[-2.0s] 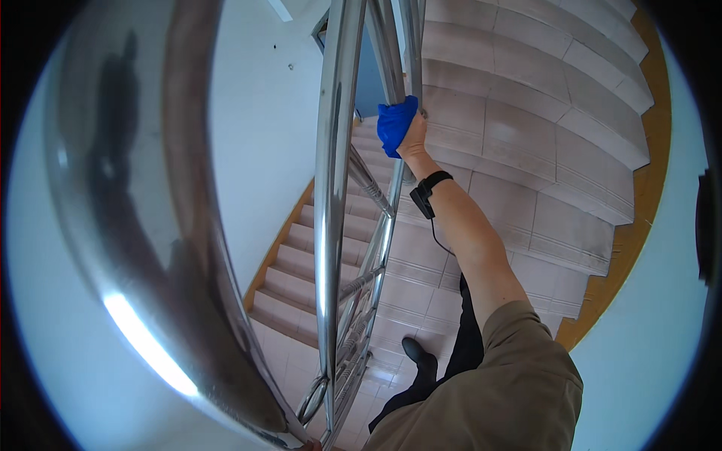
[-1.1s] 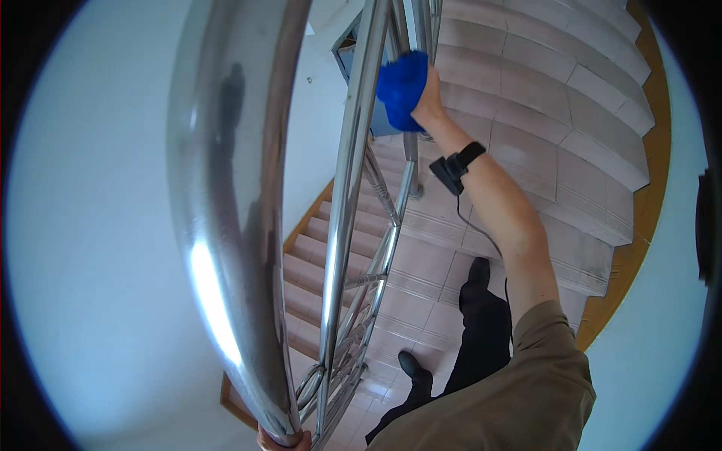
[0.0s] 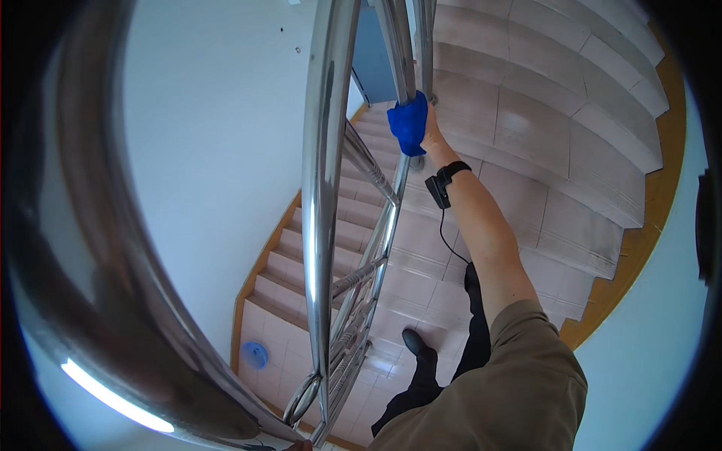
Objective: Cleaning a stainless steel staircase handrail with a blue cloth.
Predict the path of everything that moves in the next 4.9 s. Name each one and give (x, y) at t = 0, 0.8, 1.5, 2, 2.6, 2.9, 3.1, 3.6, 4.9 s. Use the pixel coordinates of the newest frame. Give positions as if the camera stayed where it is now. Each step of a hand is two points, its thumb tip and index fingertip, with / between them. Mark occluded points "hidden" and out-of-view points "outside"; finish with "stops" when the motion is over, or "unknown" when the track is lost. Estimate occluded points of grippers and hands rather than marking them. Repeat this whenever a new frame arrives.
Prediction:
blue cloth: (408, 123) (393, 204) (372, 167) (389, 196) (399, 196) (378, 155) (373, 145) (379, 182) (393, 233)
left hand: (304, 439)/(297, 443) (304, 433)/(279, 420) (307, 430)/(269, 417) (307, 436)/(271, 424) (307, 429)/(269, 415) (308, 424)/(270, 410) (308, 425)/(282, 418) (303, 428)/(266, 412) (304, 422)/(278, 414)
right hand: (409, 96)/(401, 104) (371, 189)/(375, 187) (330, 163)/(331, 165) (370, 187)/(378, 191) (383, 180)/(392, 183) (347, 125)/(344, 135) (331, 119)/(325, 127) (373, 151)/(383, 164) (371, 217)/(373, 212)

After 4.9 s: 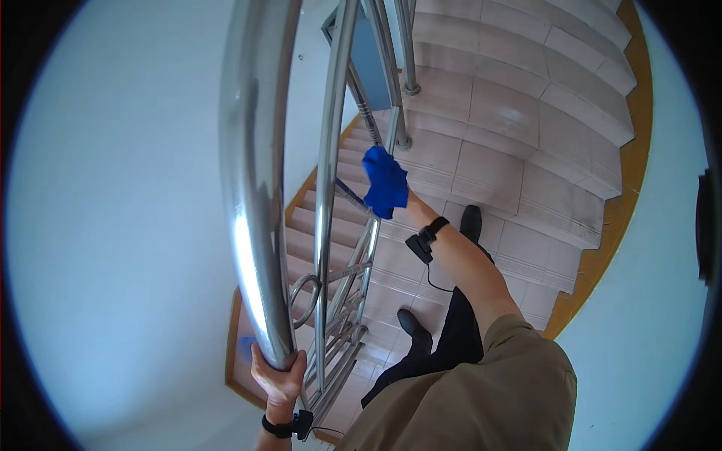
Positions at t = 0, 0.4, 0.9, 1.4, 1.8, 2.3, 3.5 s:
blue cloth: (385, 183) (350, 189) (356, 178) (367, 168) (365, 166) (362, 168) (366, 211)
left hand: (299, 352)/(273, 346) (303, 350)/(275, 337) (312, 411)/(295, 385) outside outside outside (295, 379)/(263, 360)
right hand: (366, 169)/(368, 165) (327, 199)/(323, 186) (332, 183)/(332, 175) (333, 168)/(330, 143) (334, 165)/(333, 151) (330, 166)/(330, 146) (345, 213)/(351, 210)

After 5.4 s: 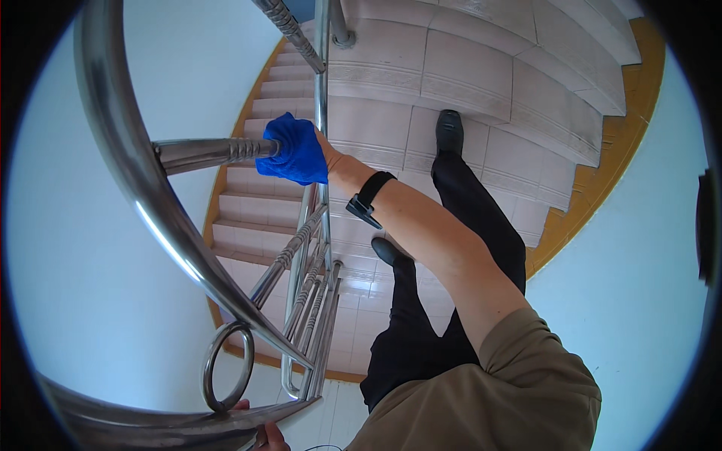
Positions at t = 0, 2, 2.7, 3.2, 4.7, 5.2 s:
blue cloth: (293, 150) (322, 145) (227, 152) (281, 265) (283, 269) (293, 244)
left hand: (269, 421)/(240, 406) (275, 421)/(231, 406) (258, 410)/(211, 393) (258, 412)/(212, 396) (269, 416)/(222, 401) (270, 422)/(219, 410)
right hand: (259, 164)/(275, 150) (294, 151)/(307, 153) (175, 178)/(177, 149) (254, 282)/(248, 270) (262, 299)/(262, 277) (277, 266)/(280, 257)

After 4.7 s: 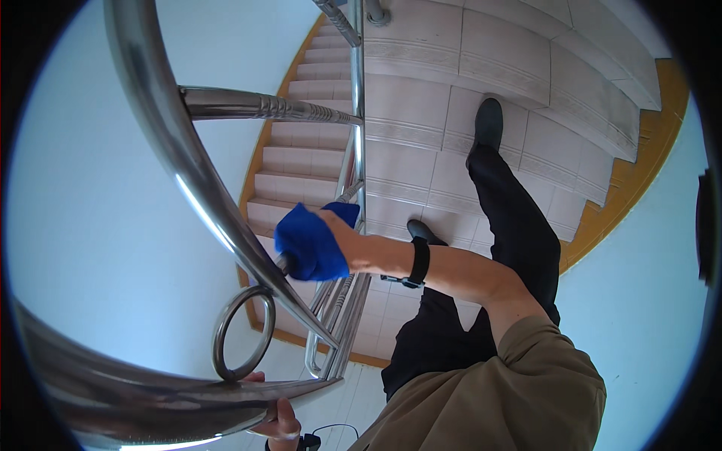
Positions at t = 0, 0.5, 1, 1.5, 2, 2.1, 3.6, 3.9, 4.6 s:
blue cloth: (311, 242) (323, 219) (371, 198) (395, 35) outside outside (356, 47) (356, 119) (366, 20)
left hand: (283, 398)/(235, 379) (282, 404)/(230, 388) (286, 404)/(239, 387) (286, 404)/(247, 374) (225, 430)/(214, 375) (208, 431)/(201, 377) (229, 424)/(262, 420) outside/(240, 408) outside/(246, 407)
right hand: (287, 273)/(288, 250) (306, 241)/(308, 232) (355, 207)/(341, 188) (379, 27)/(376, 31) (318, 6)/(327, 14) (316, 11)/(328, 14) (365, 21)/(336, 42) (364, 98)/(346, 123) (357, 8)/(340, 25)

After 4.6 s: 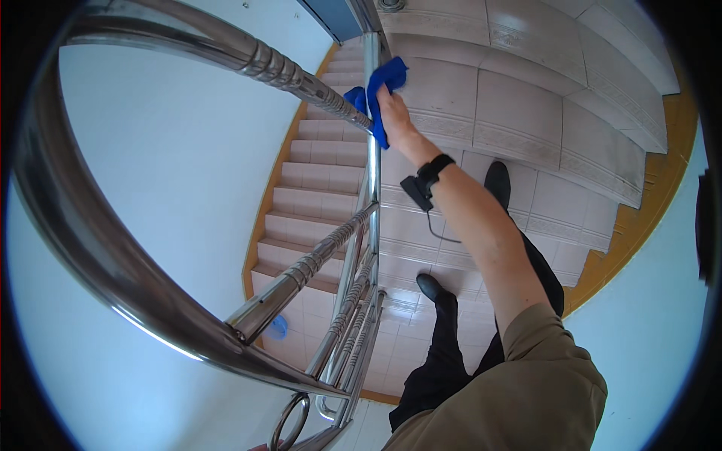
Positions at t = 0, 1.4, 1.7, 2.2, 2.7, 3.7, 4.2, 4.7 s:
blue cloth: (379, 94) (369, 195) (371, 146) (371, 189) (372, 148) (370, 97) (360, 68) (376, 141)
left hand: outside outside/(242, 449) outside/(243, 446) outside/(262, 450) (262, 450)/outside outside/(269, 435) outside outside/(268, 444)
right hand: (371, 80)/(353, 98) (360, 189)/(357, 190) (352, 143)/(362, 147) (358, 189)/(358, 183) (371, 127)/(361, 133) (352, 102)/(355, 108) (348, 45)/(362, 58) (369, 125)/(361, 137)

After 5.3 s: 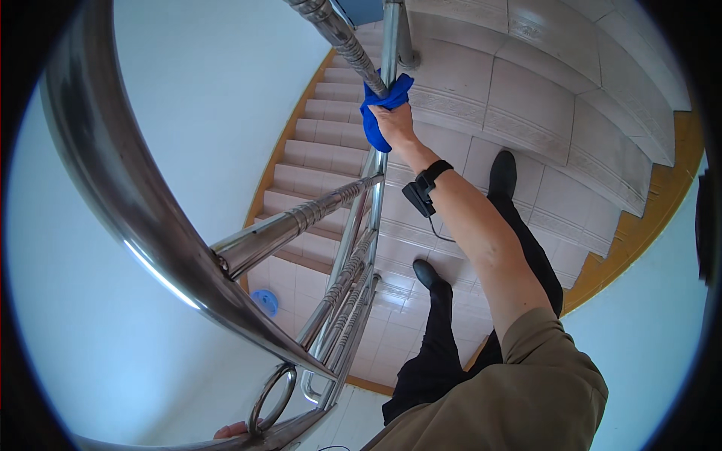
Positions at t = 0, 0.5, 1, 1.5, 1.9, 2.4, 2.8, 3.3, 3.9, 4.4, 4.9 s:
blue cloth: (382, 108) (382, 138) (394, 110) (378, 168) (377, 196) (372, 187) (382, 217) (376, 172) (376, 210) (382, 187) (391, 245)
left hand: (246, 447)/(228, 421) outside/(230, 419) outside/(220, 419) outside/(230, 422) outside/(227, 438) outside/(221, 431) (239, 450)/(200, 428) outside/(184, 446) outside/(196, 410) outside/(197, 402) (254, 443)/(230, 398)
right hand: (367, 101)/(374, 101) (366, 142)/(367, 144) (367, 113)/(372, 119) (376, 147)/(372, 148) (374, 178)/(368, 187) (364, 185)/(367, 191) (370, 223)/(369, 224) (357, 176)/(359, 173) (361, 204)/(365, 209) (367, 196)/(367, 193) (400, 255)/(395, 238)

